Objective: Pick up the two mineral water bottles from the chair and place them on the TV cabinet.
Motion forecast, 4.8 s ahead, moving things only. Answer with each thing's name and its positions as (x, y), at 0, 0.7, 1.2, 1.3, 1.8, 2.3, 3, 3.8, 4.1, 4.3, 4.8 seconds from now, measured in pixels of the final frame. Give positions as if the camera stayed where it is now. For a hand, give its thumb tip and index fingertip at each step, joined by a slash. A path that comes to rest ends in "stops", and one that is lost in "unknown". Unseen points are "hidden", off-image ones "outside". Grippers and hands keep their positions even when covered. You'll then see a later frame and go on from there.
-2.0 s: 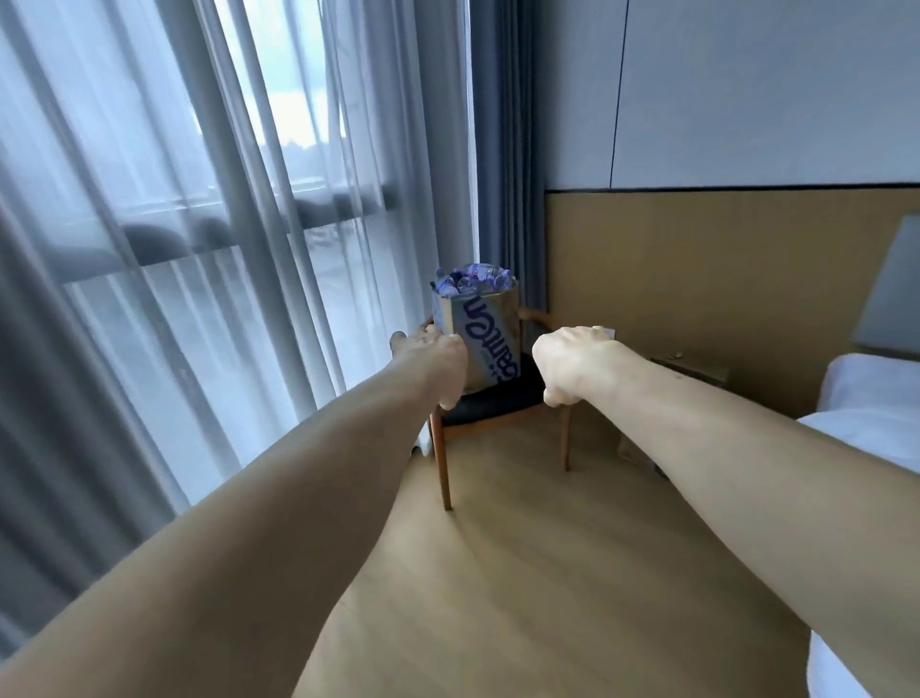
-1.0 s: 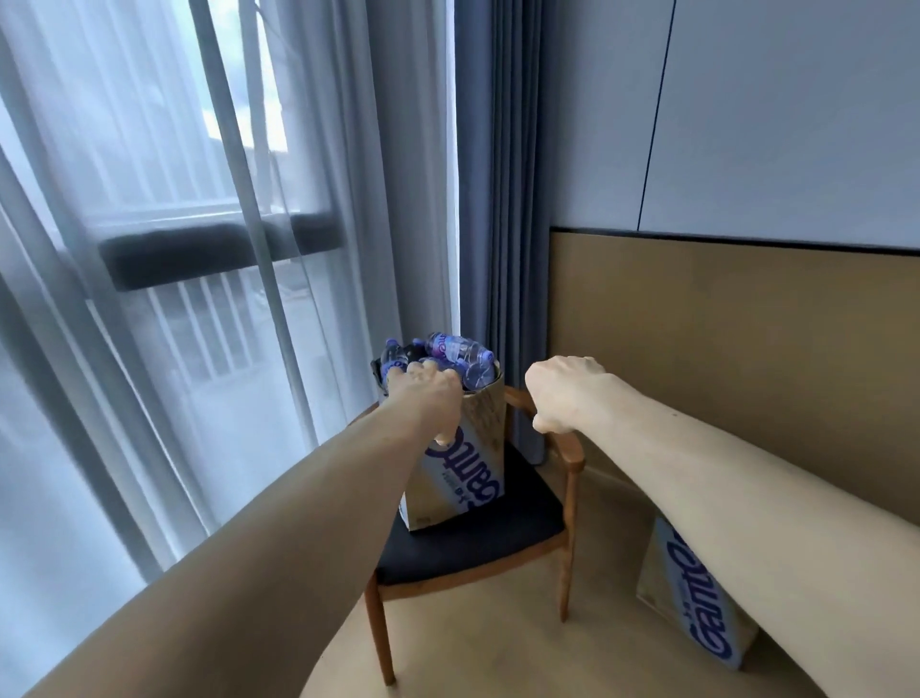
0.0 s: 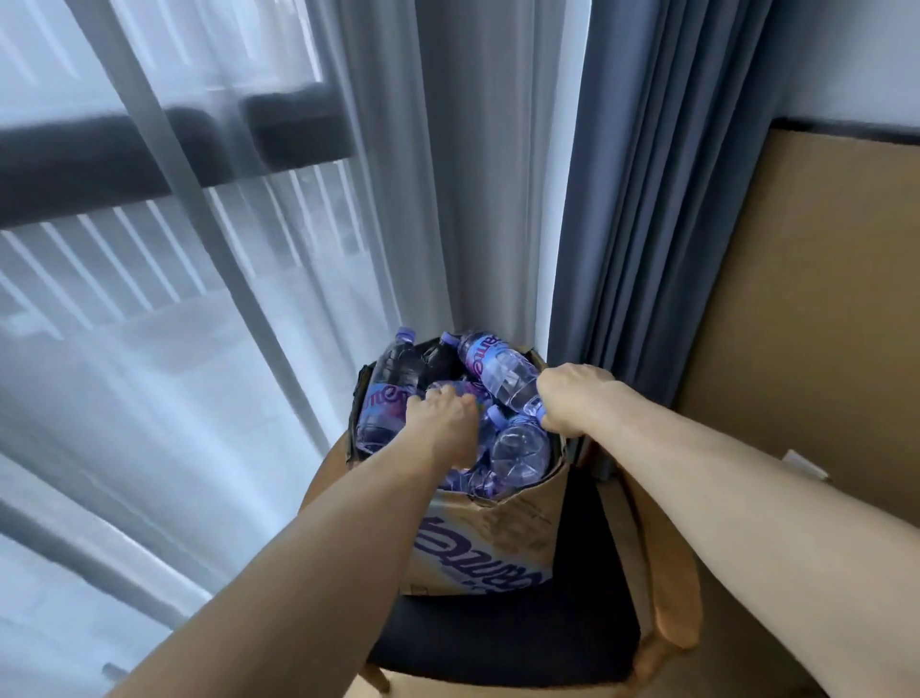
purple-capped water bottle with colorful label: (460, 393) (460, 393) (454, 405) (456, 405) (443, 411) (435, 436) (216, 493) hidden hidden hidden hidden
purple-capped water bottle with pink-lettered label: (499, 368) (499, 368) (511, 365) (509, 360) (483, 369) (462, 404) (319, 458) hidden hidden hidden hidden
left hand: (465, 450)/(462, 404) (486, 446)/(490, 401) (436, 458)/(436, 421) (434, 459)/(432, 419) (443, 461)/(432, 424) (456, 474)/(442, 427) (188, 508)/(162, 449) unknown
right hand: (551, 411)/(550, 393) (533, 407)/(544, 370) (547, 381)/(542, 356) (546, 364)/(538, 343) (446, 343)/(453, 324) (462, 385)/(456, 374) (221, 443)/(237, 410) unknown

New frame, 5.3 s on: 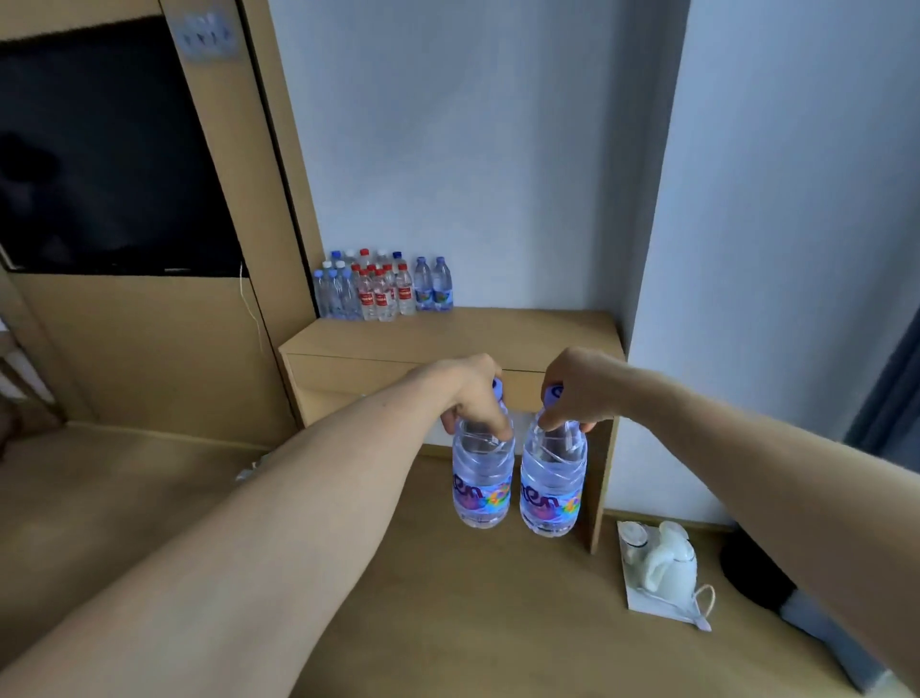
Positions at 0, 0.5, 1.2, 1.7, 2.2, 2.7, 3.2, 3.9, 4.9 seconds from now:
purple-capped water bottle with colorful label: (483, 462) (447, 348) (434, 298) (455, 289) (464, 286) stops
purple-capped water bottle with pink-lettered label: (553, 468) (487, 339) (458, 296) (475, 285) stops
left hand: (512, 439)/(497, 397) (463, 332)/(449, 319) (444, 287)/(443, 281) (462, 279)/(462, 274) (471, 276)/(472, 272) (465, 272)/(465, 271) (462, 272)/(464, 266) (463, 274)/(466, 266) (473, 248)/(477, 244)
right hand: (536, 425)/(547, 409) (473, 318)/(482, 314) (453, 281)/(458, 280) (469, 272)/(473, 270) (481, 271)/(483, 270) (476, 268)/(477, 266) (480, 269)/(476, 266) (480, 267)/(478, 263) (489, 244)/(490, 242)

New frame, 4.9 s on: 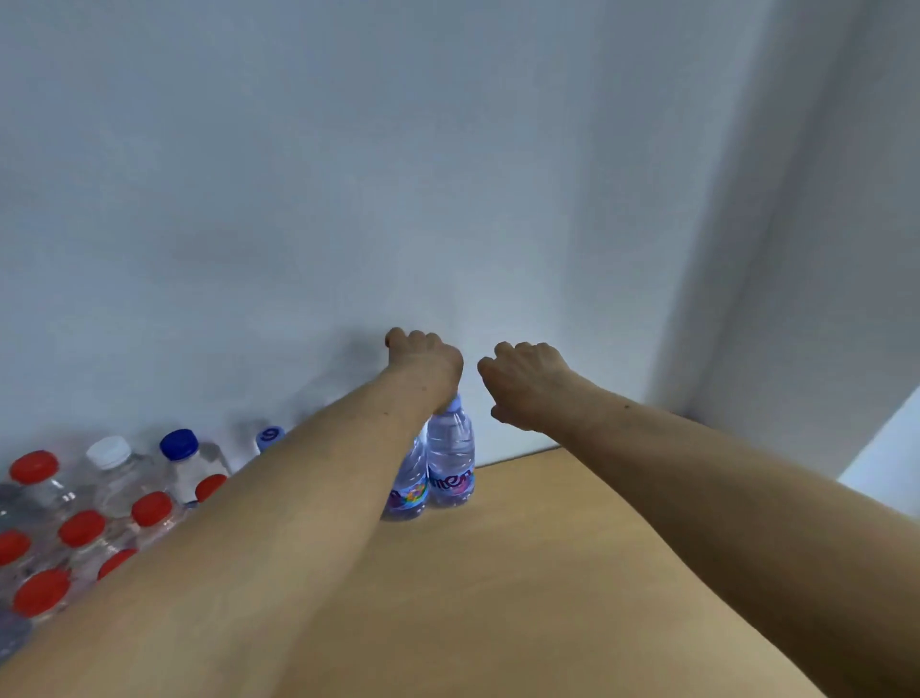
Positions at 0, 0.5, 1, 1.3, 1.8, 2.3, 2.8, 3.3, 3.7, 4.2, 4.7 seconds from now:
left hand: (434, 392)/(437, 370) (686, 421)/(702, 402) unknown
right hand: (496, 386)/(492, 374) (829, 449)/(814, 429) unknown

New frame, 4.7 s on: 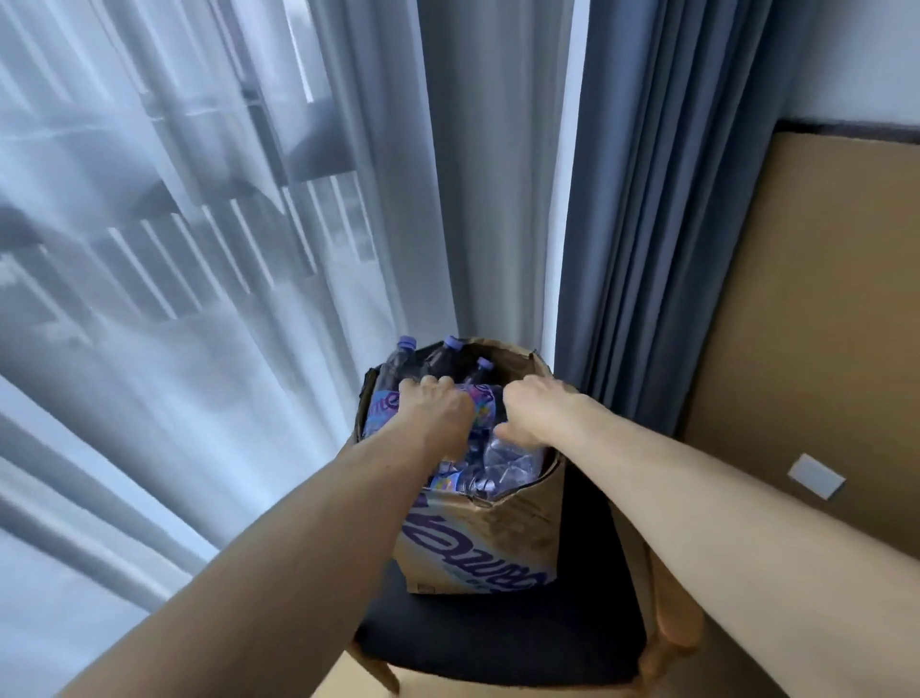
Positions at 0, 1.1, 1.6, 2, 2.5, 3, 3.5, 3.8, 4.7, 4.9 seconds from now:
purple-capped water bottle with colorful label: (476, 403) (476, 403) (467, 403) (441, 429) (433, 443) (396, 414) outside outside hidden hidden
purple-capped water bottle with blue barcode label: (512, 459) (512, 459) (513, 442) (492, 409) (483, 432) (465, 418) (167, 674) outside hidden hidden
left hand: (461, 445)/(457, 402) (496, 394)/(493, 382) (491, 400)/(462, 379) (457, 433)/(439, 394) (452, 460)/(431, 419) (418, 409)/(385, 375) (74, 676)/outside outside unknown
right hand: (499, 424)/(513, 409) (513, 434)/(542, 418) (488, 413)/(544, 398) (469, 400)/(487, 393) (451, 438)/(468, 389) (439, 404)/(455, 351) (187, 627)/(196, 539) outside unknown

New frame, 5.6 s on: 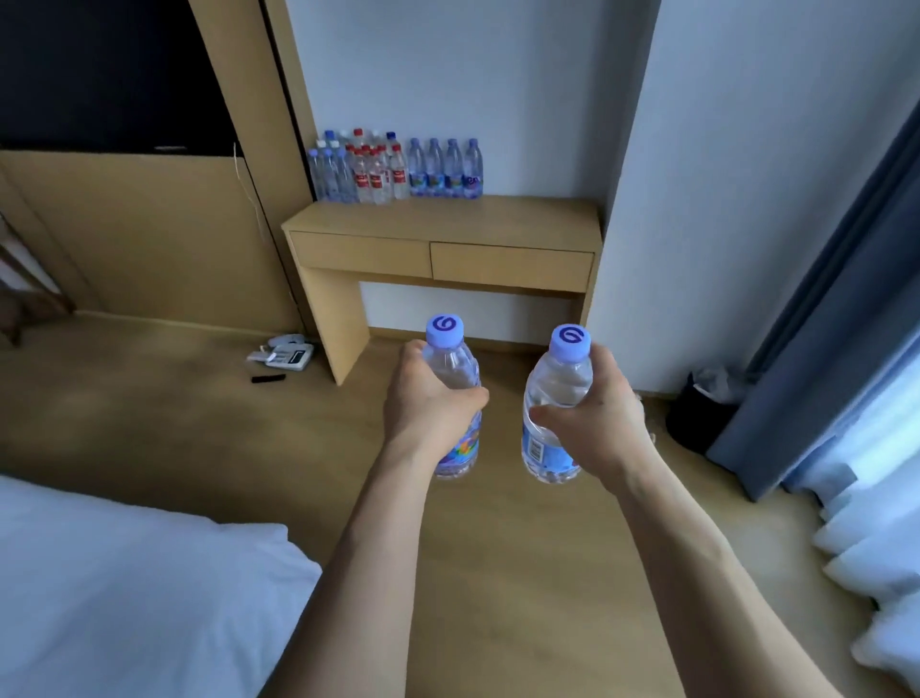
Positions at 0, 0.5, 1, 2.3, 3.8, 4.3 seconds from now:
purple-capped water bottle with colorful label: (453, 397) (385, 299) (403, 233) (414, 177) stops
purple-capped water bottle with blue barcode label: (558, 404) (451, 292) (445, 220) (435, 169) (434, 166) (431, 163)
left hand: (483, 385)/(446, 350) (406, 287)/(381, 270) (417, 222)/(396, 209) (424, 172)/(413, 164) (422, 160)/(416, 157) (419, 164)/(415, 156)
right hand: (537, 403)/(563, 345) (435, 291)/(456, 259) (433, 222)/(442, 199) (429, 170)/(437, 156) (430, 154)/(439, 153) (427, 154)/(434, 152)

